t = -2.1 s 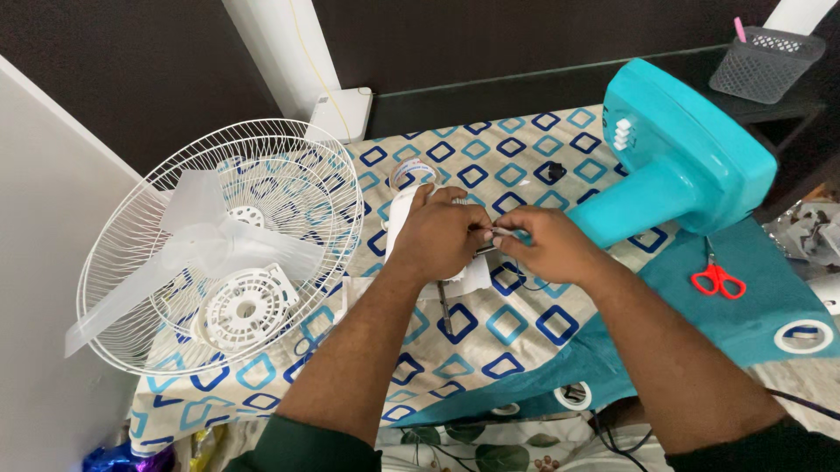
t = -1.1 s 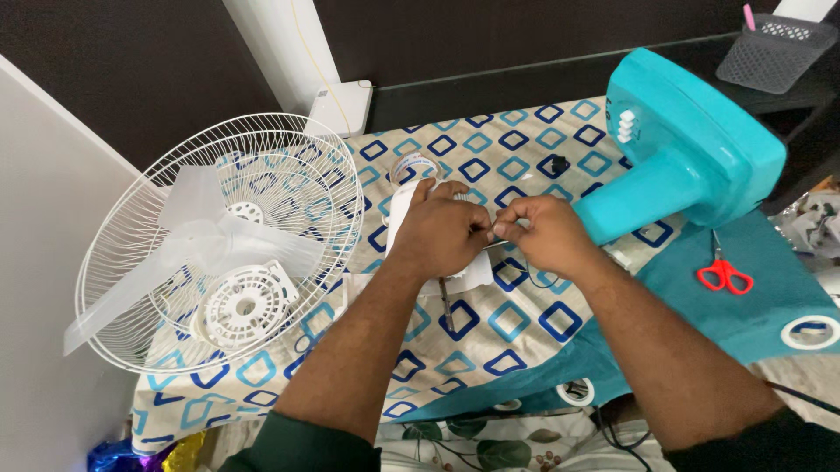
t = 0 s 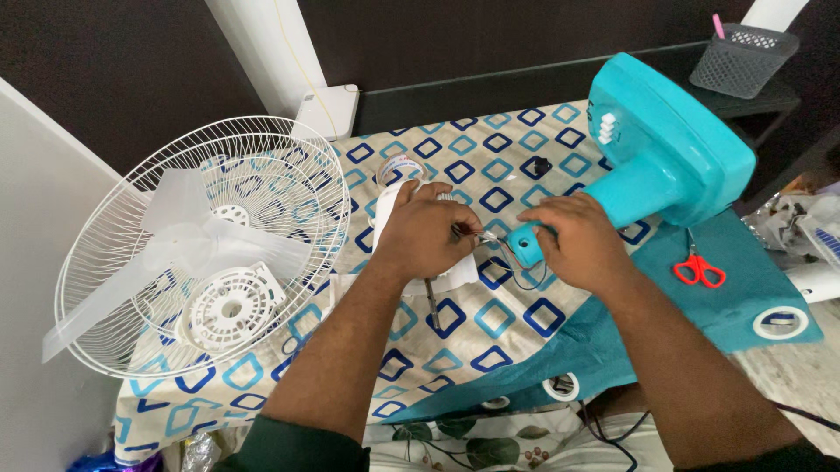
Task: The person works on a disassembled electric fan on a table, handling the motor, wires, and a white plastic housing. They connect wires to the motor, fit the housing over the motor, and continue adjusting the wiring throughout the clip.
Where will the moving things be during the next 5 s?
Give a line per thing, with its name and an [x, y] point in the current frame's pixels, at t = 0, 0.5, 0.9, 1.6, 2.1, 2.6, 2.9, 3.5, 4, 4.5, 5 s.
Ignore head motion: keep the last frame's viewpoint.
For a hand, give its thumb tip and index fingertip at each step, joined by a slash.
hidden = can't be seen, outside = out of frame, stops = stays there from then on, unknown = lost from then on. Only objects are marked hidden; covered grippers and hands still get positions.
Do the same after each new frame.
right hand: [538, 234]/[523, 217] [515, 279]/[502, 256] [505, 258]/[505, 246] [510, 251]/[503, 239] [514, 227]/[506, 219] [504, 229]/[503, 219] [504, 254]/[495, 241] [502, 258]/[501, 249] [496, 256]/[499, 252] stops

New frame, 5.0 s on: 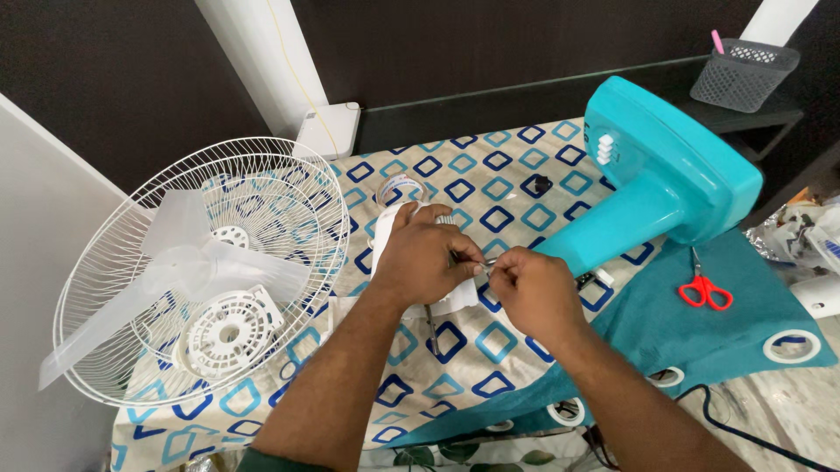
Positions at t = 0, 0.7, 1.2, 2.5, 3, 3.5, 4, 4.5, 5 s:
right hand: [493, 274]/[497, 272] [490, 269]/[492, 264] [488, 267]/[488, 264] [491, 266]/[502, 249] [491, 259]/[508, 248] [493, 269]/[495, 264] stops

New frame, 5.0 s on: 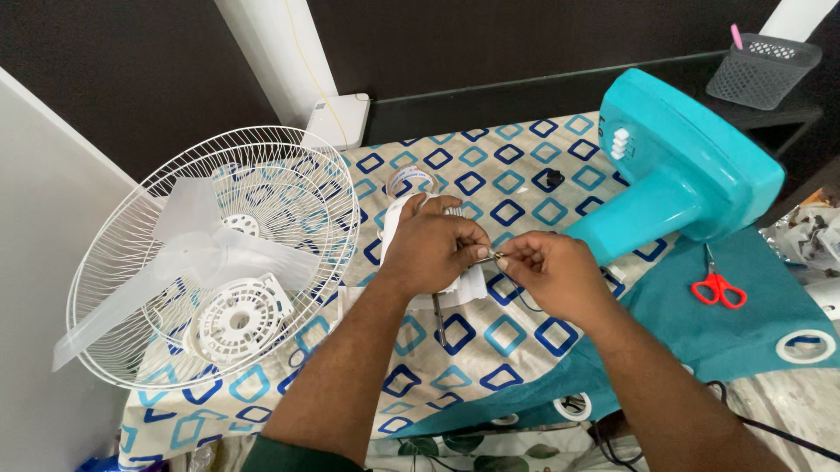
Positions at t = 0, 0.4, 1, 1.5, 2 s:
thin fan wires: [496, 256] [496, 255] [493, 255] [531, 290] [531, 290]
left hand: [487, 251]/[485, 246] [487, 253]/[485, 248] [489, 254]/[485, 249] [490, 259]/[490, 237] [509, 268]/[511, 242]
right hand: [500, 262]/[502, 254] [501, 259]/[500, 258] [498, 253]/[497, 255] [612, 235]/[625, 230] [607, 242]/[611, 240]

